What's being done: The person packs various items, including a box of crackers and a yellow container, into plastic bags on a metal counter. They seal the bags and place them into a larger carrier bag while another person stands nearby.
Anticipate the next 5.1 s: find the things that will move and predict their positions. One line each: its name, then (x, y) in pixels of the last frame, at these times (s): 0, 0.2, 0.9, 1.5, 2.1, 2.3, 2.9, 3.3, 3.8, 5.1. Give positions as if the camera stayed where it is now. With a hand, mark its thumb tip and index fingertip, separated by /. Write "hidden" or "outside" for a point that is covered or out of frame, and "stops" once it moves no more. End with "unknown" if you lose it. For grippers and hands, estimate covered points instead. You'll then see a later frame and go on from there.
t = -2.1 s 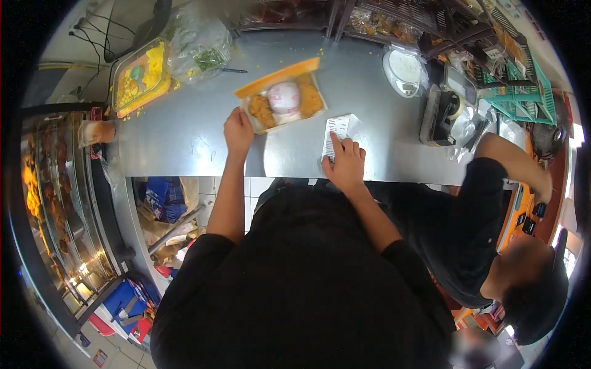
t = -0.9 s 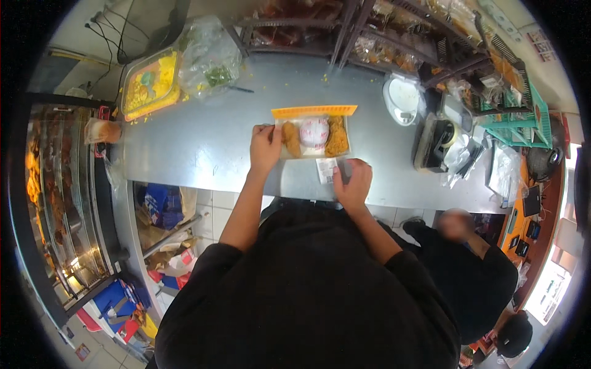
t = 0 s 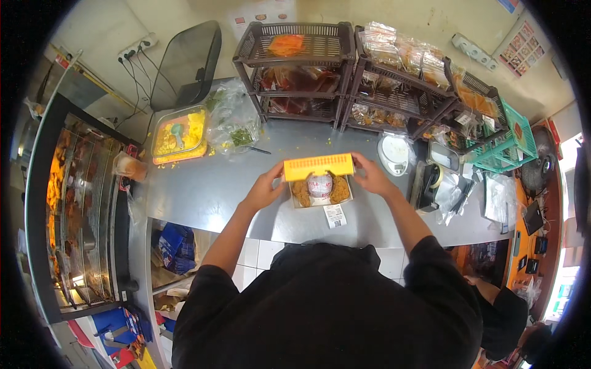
white and yellow takeaway box: (319, 183) (320, 190) (320, 186) (317, 174) (332, 169) (314, 187) (323, 184) (363, 163) (388, 164) (371, 221)
white paper receipt: (334, 215) (334, 215) (334, 215) (334, 215) hidden hidden hidden hidden hidden (367, 248)
left hand: (286, 184)/(288, 164) (290, 208)/(295, 195) (295, 197)/(291, 189) (292, 172)/(289, 180) (313, 170)/(309, 171) (290, 191)/(295, 191) (311, 198)/(304, 186) (338, 166)/(345, 166) (357, 173)/(377, 176) (359, 241)/(364, 234)
right hand: (355, 177)/(349, 156) (360, 195)/(351, 182) (342, 189)/(346, 186) (341, 173)/(346, 167) (365, 173)/(371, 165) (429, 184)/(437, 186) (417, 216)/(412, 218) (394, 206)/(390, 213) (389, 193)/(396, 188) (366, 249)/(363, 243)

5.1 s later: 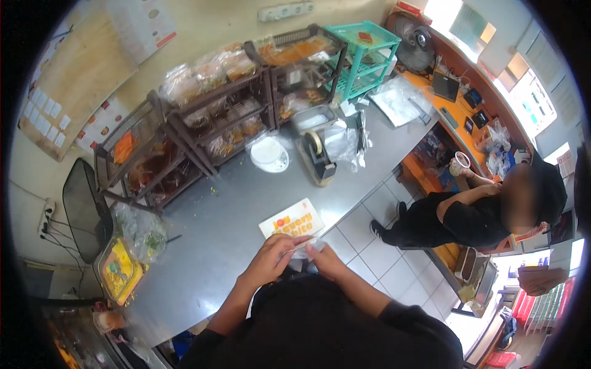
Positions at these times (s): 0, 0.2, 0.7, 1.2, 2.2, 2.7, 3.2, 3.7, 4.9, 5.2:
white paper receipt: (304, 247) (293, 254) (284, 247) (290, 222) (294, 225) (295, 222) (297, 223) (299, 222) (300, 222) (288, 227)
left hand: (289, 250)/(288, 241) (282, 260)/(279, 246) (272, 258)/(268, 243) (306, 244)/(303, 229) (308, 231)/(309, 222) (309, 230)/(312, 221) (308, 230)/(312, 221) (309, 228)/(310, 219) (307, 227)/(311, 216) (304, 243)/(302, 220)
right hand: (303, 249)/(299, 246) (297, 246)/(293, 243) (306, 220)/(300, 207) (307, 209)/(304, 201) (330, 164)/(327, 164) (337, 182)/(334, 184) (332, 173)/(329, 180) (330, 196)/(330, 199) (318, 212)/(319, 220) (320, 220)/(322, 222)

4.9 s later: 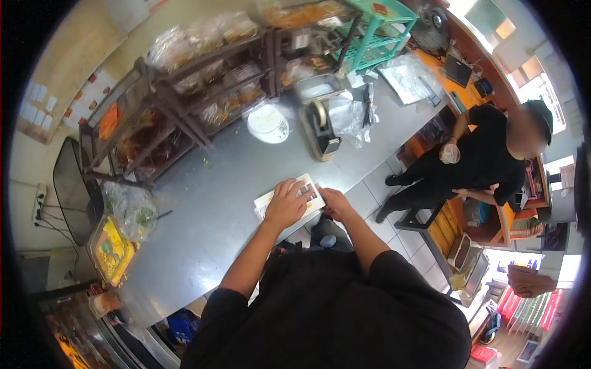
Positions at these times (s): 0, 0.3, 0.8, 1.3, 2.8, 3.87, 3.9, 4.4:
clear plastic bag: hidden hidden hidden hidden (393, 87) (435, 69) (436, 73) (424, 95)
left hand: (303, 204)/(309, 193) (299, 221)/(299, 196) (284, 181)/(248, 185) (435, 197)/(438, 179) (397, 97)/(386, 73) (412, 90)/(399, 76) (417, 91)/(402, 79) (420, 109)/(404, 100)
right hand: (316, 187)/(316, 196) (317, 197)/(319, 198) (400, 157)/(399, 158) (360, 165)/(356, 152) (391, 88)/(390, 87) (459, 52)/(456, 52) (458, 54)/(456, 54) (432, 78)/(435, 88)

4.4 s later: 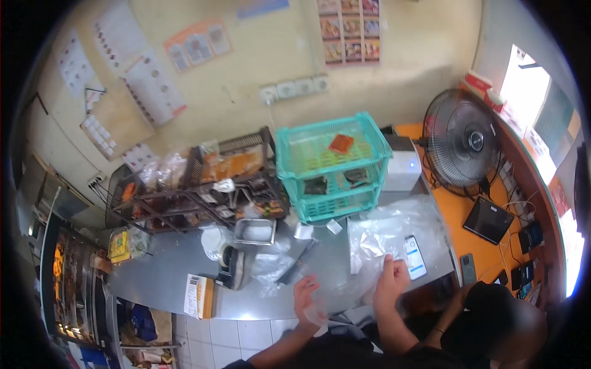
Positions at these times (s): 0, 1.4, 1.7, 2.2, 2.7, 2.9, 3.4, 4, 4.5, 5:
clear plastic bag: (351, 281) (240, 353) (239, 353) (237, 356) (234, 347) (227, 344) (230, 352) (224, 367) outside outside
left hand: (328, 297)/(310, 279) (229, 350)/(231, 347) (233, 349)/(236, 350) (227, 347)/(234, 353) (208, 345)/(208, 345) (211, 343)/(210, 344) (222, 361)/(216, 358) outside outside outside
right hand: (391, 258)/(388, 273) (239, 346)/(247, 346) (240, 345)/(242, 344) (232, 346)/(241, 346) (261, 344)/(265, 344) (243, 355)/(235, 336) (245, 351)/(243, 345) (239, 356)/(230, 347) (240, 360)/(224, 352) (221, 298)/(201, 304)

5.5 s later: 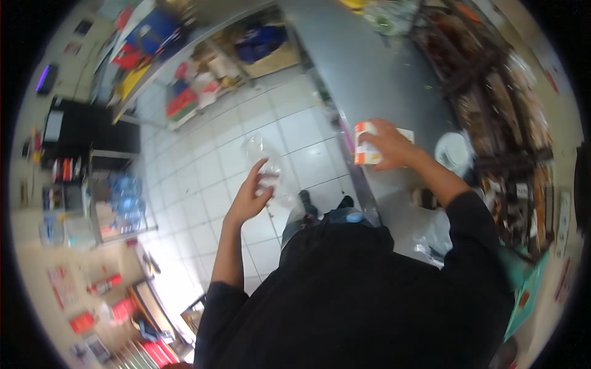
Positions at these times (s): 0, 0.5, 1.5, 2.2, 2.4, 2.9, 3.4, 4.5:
white and yellow takeaway box: (380, 144) (300, 148) (263, 188) (291, 173) (292, 155) (363, 185) (413, 277) (423, 294)
white paper receipt: hidden hidden (263, 191) hidden hidden hidden hidden (428, 301)
clear plastic bag: (269, 171) (270, 176) (274, 173) (312, 168) (317, 162) (364, 213) (415, 292) (425, 293)
left hand: (272, 187)/(266, 160) (245, 173)/(248, 141) (231, 180)/(220, 156) (339, 206)/(338, 182) (330, 241)/(338, 224) (299, 313)/(322, 314) (388, 345)/(410, 344) (440, 321)/(451, 320)
right hand: (376, 167)/(360, 142) (301, 147)/(314, 111) (274, 206)/(255, 183) (290, 193)/(280, 172) (288, 176)/(278, 152) (341, 191)/(359, 171) (403, 268)/(416, 257) (427, 284)/(422, 279)

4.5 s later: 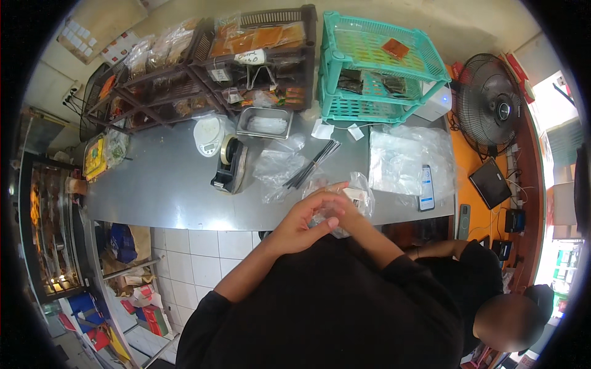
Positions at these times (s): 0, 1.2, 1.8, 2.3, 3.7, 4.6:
left hand: (335, 218)/(345, 199) (338, 248)/(357, 219) (318, 297)/(332, 296) (268, 292)/(275, 285) (209, 230)/(193, 223) (203, 209)/(188, 222)
right hand: (320, 201)/(317, 203) (363, 293)/(360, 276) (236, 304)/(212, 299) (226, 341)/(206, 336) (275, 222)/(279, 218) (288, 180)/(288, 175)

